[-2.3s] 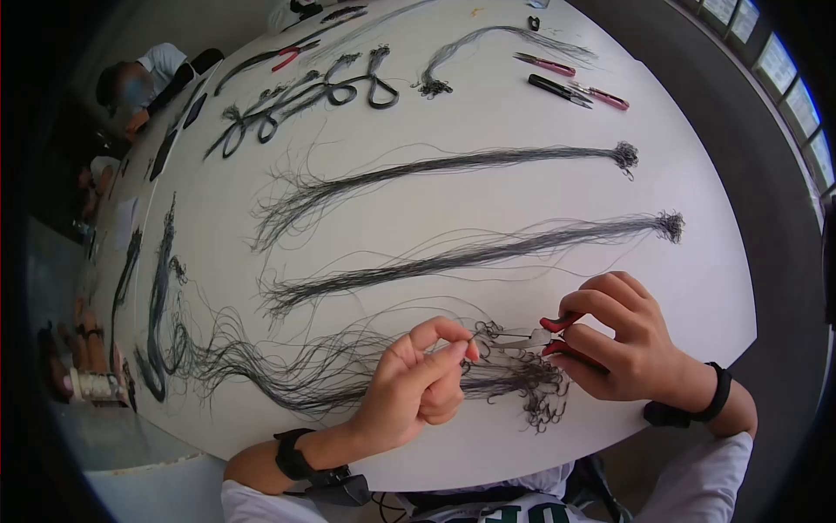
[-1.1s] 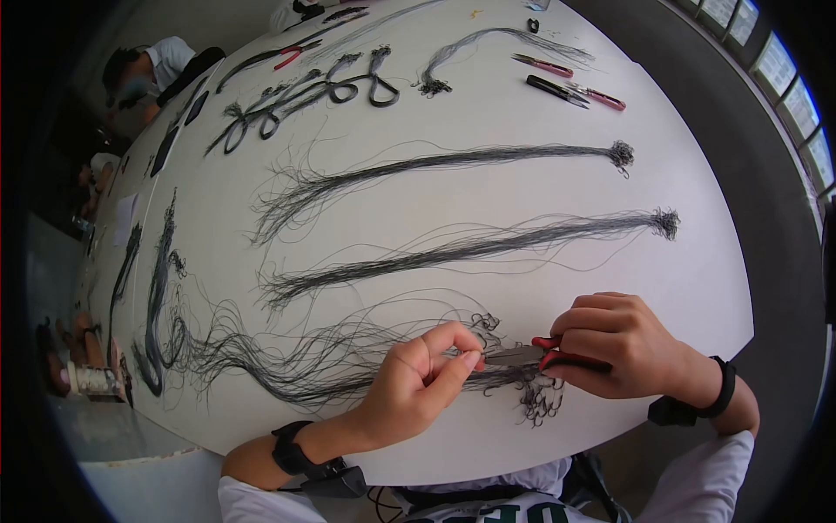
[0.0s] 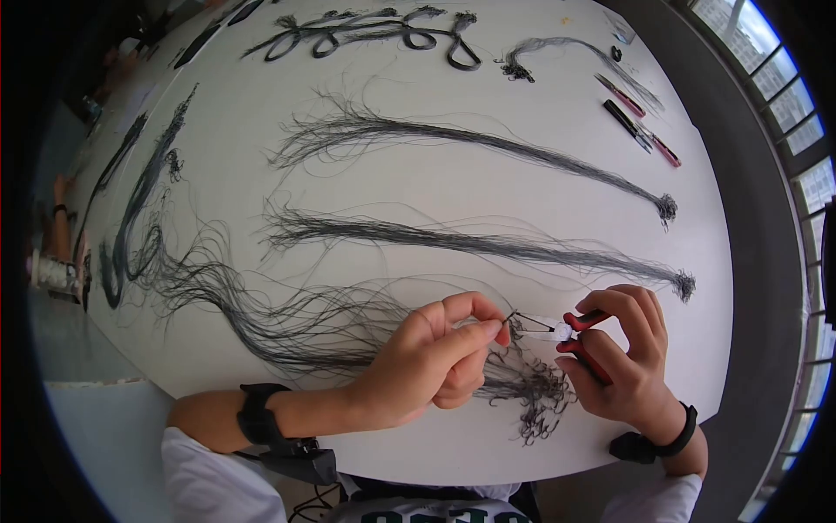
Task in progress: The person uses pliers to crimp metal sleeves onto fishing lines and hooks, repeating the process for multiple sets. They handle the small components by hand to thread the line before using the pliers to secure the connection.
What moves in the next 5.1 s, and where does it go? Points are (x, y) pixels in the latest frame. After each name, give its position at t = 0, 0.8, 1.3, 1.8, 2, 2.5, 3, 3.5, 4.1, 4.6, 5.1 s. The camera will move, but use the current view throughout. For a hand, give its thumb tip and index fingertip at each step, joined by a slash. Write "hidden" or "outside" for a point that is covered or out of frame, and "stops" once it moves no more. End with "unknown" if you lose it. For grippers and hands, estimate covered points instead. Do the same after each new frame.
red-handled needle-nose pliers: (572, 335) (564, 349) (552, 338) (551, 346) (554, 353) (555, 349) (554, 345) (566, 340) (574, 341) (549, 319) (560, 315)
fishing hook with thin line: (507, 319) (510, 337) (509, 323) (510, 333) (514, 344) (511, 336) (508, 329) (519, 318) (525, 320) (527, 357) (545, 402)
left hand: (495, 323)/(502, 338) (501, 343)/(510, 355) (503, 333)/(514, 356) (508, 339)/(523, 376) (515, 350)/(529, 393) (510, 347)/(507, 395) (510, 345)/(494, 388) (505, 323)/(490, 368) (511, 325)/(493, 371) (524, 356)/(502, 401) (524, 395)/(503, 428)
right hand: (565, 359)/(590, 346) (547, 369)/(565, 341) (542, 358)/(552, 327) (542, 360)/(557, 330) (545, 368)/(559, 333) (547, 364)/(557, 335) (549, 362)/(558, 335) (559, 357)/(560, 337) (567, 362)/(565, 331) (557, 338)/(568, 304) (568, 400)/(549, 419)

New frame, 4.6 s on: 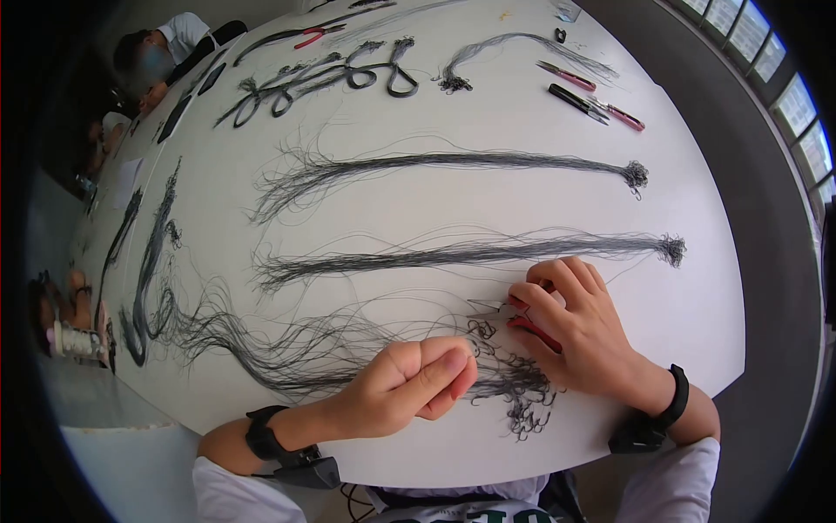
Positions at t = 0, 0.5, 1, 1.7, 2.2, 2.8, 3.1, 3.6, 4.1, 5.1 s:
fishing hook with thin line: (470, 353) (499, 394) (497, 389) (497, 384) (495, 385) (496, 387) (506, 381) (624, 230) (548, 346) (476, 370)
left hand: (465, 352)/(454, 397) (474, 390)/(466, 424) (481, 391)/(488, 380) (472, 385)/(484, 377) (472, 385)/(482, 375) (469, 386)/(484, 383) (467, 378)/(477, 367) (403, 361)/(411, 350) (527, 359)/(524, 342) (462, 367)/(464, 364)
right hand: (523, 331)/(521, 296) (520, 390)/(506, 411) (509, 382)/(499, 401) (510, 388)/(507, 405) (513, 385)/(511, 398) (520, 386)/(513, 390) (526, 382)/(520, 397) (629, 230)/(619, 252) (568, 337)/(580, 337) (577, 335)/(573, 328)

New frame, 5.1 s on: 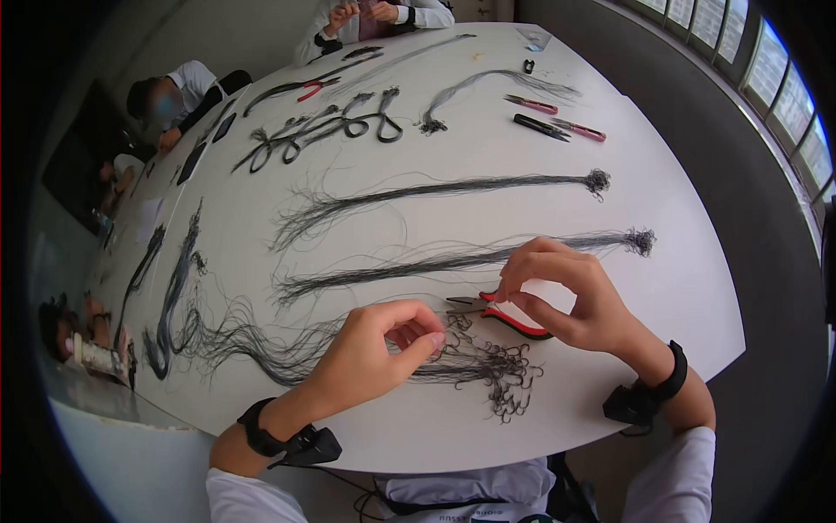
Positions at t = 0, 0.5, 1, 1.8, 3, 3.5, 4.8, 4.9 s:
red-handled needle-nose pliers: (502, 309) (502, 309) (502, 309) (491, 298) (455, 311) (475, 296) (484, 305) (483, 310)
fishing hook with thin line: (444, 340) (443, 345) (454, 347) (457, 333) (402, 305) (425, 337) (409, 382) (402, 380)
left hand: (435, 342)/(438, 341) (435, 348)/(432, 345) (451, 350)/(443, 348) (449, 340)/(450, 338) (393, 302)/(398, 304) (412, 335)/(415, 334) (405, 372)/(383, 384) (401, 369)/(380, 381)
right hand: (525, 306)/(517, 298) (618, 250)/(615, 252) (557, 334)/(562, 322) (506, 263)/(498, 300) (458, 337)/(447, 325) (466, 340)/(469, 318) (466, 356)/(473, 333) (470, 360)/(477, 338)

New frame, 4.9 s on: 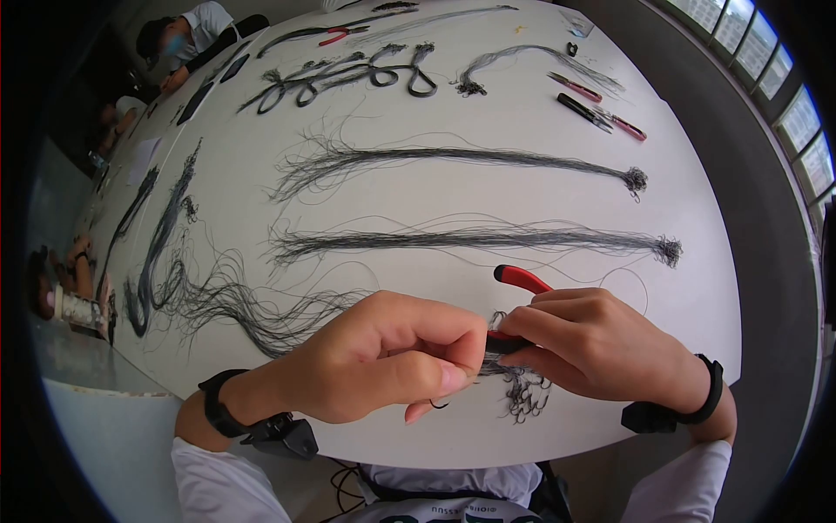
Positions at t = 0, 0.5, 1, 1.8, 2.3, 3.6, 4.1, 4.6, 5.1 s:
red-handled needle-nose pliers: (522, 301) (512, 408) (552, 291) (572, 275) (555, 280) (569, 271) (568, 269) (559, 267) (553, 269)
fishing hook with thin line: (452, 394) (467, 359) (492, 392) (493, 394) (486, 394) (477, 371) (481, 378) (485, 365) (459, 307)
left hand: (454, 380)/(420, 391) (462, 351)/(440, 369) (478, 389)/(464, 396) (481, 388)/(474, 398) (472, 391)/(456, 398) (458, 358)/(458, 371) (475, 377)/(460, 384) (483, 371)/(461, 379) (451, 316)/(450, 321)
right hand: (512, 362)/(524, 337) (525, 466)/(509, 434) (526, 351)/(547, 320) (536, 337)/(536, 310) (530, 338)/(527, 314) (530, 330)/(538, 307) (535, 327)/(540, 305) (527, 322)/(534, 296) (529, 321)/(541, 286)

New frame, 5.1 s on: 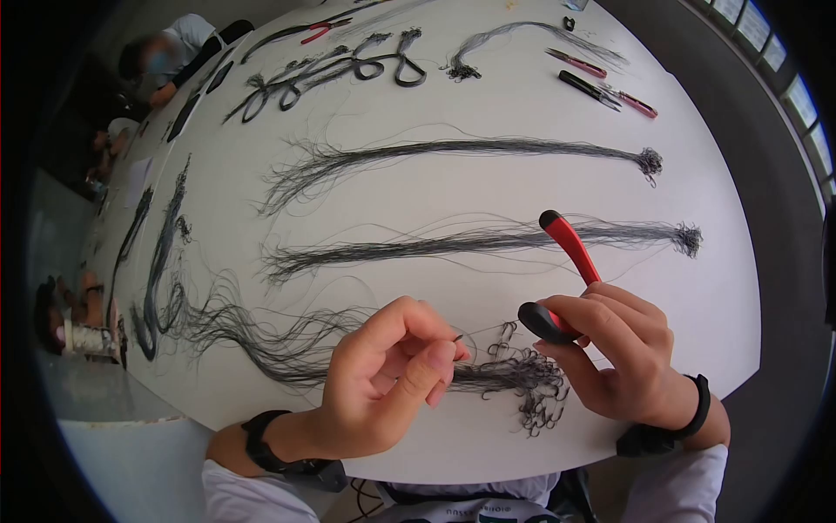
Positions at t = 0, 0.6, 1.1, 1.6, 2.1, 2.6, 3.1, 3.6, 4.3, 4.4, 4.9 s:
fishing hook with thin line: (457, 340) (437, 333) (453, 375) (498, 408) (501, 395) (502, 393) (503, 394) (484, 379) (501, 388) (505, 386) (506, 404)
left hand: (448, 351)/(447, 355) (422, 328)/(427, 360) (436, 363)/(428, 391) (478, 413)/(473, 414) (473, 401)/(481, 397) (476, 397)/(485, 395) (473, 394)/(482, 392) (465, 392)/(473, 388) (480, 392)/(485, 391) (485, 395)/(488, 393) (475, 399)/(492, 389)
right hand: (540, 342)/(552, 309) (535, 336)/(551, 300) (533, 318)/(551, 293) (517, 409)/(511, 394) (527, 392)/(516, 386) (526, 395)/(510, 395) (528, 397)/(509, 394) (537, 364)/(532, 354) (513, 391)/(515, 376) (514, 389)/(514, 377) (517, 411)/(507, 403)

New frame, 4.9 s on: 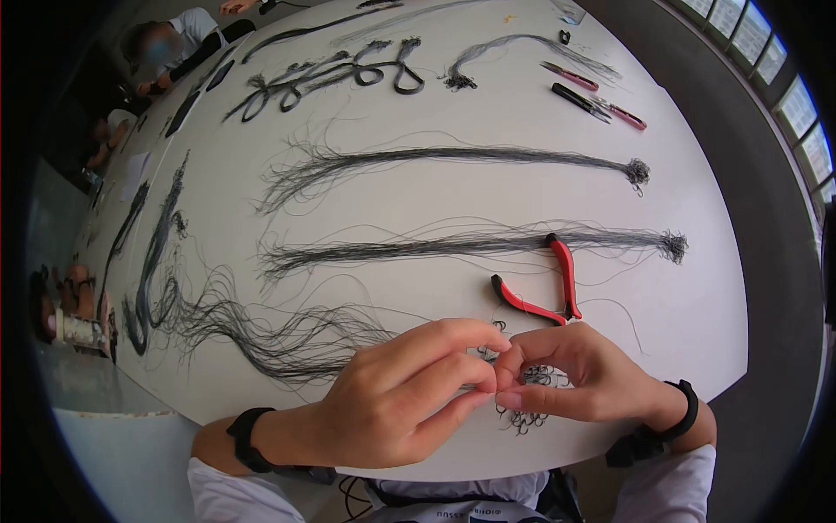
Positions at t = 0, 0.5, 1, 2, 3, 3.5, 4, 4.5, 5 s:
fishing hook with thin line: (496, 395) (501, 374) (503, 378) (504, 379) (495, 363) (522, 348) (698, 231) (730, 247) (682, 262)
left hand: (467, 390)/(483, 379) (464, 386)/(475, 367) (467, 379)/(486, 371) (467, 380)/(483, 370) (473, 364)/(479, 354) (456, 353)/(462, 345) (345, 248)/(349, 244) (240, 229)/(239, 230) (247, 250)/(243, 249)
right hand: (507, 402)/(497, 395) (524, 378)/(511, 369) (521, 385)/(507, 389) (518, 389)/(516, 387) (515, 369)/(515, 361) (543, 348)/(538, 367) (697, 219)/(697, 248) (710, 219)/(707, 233) (670, 241)/(673, 246)

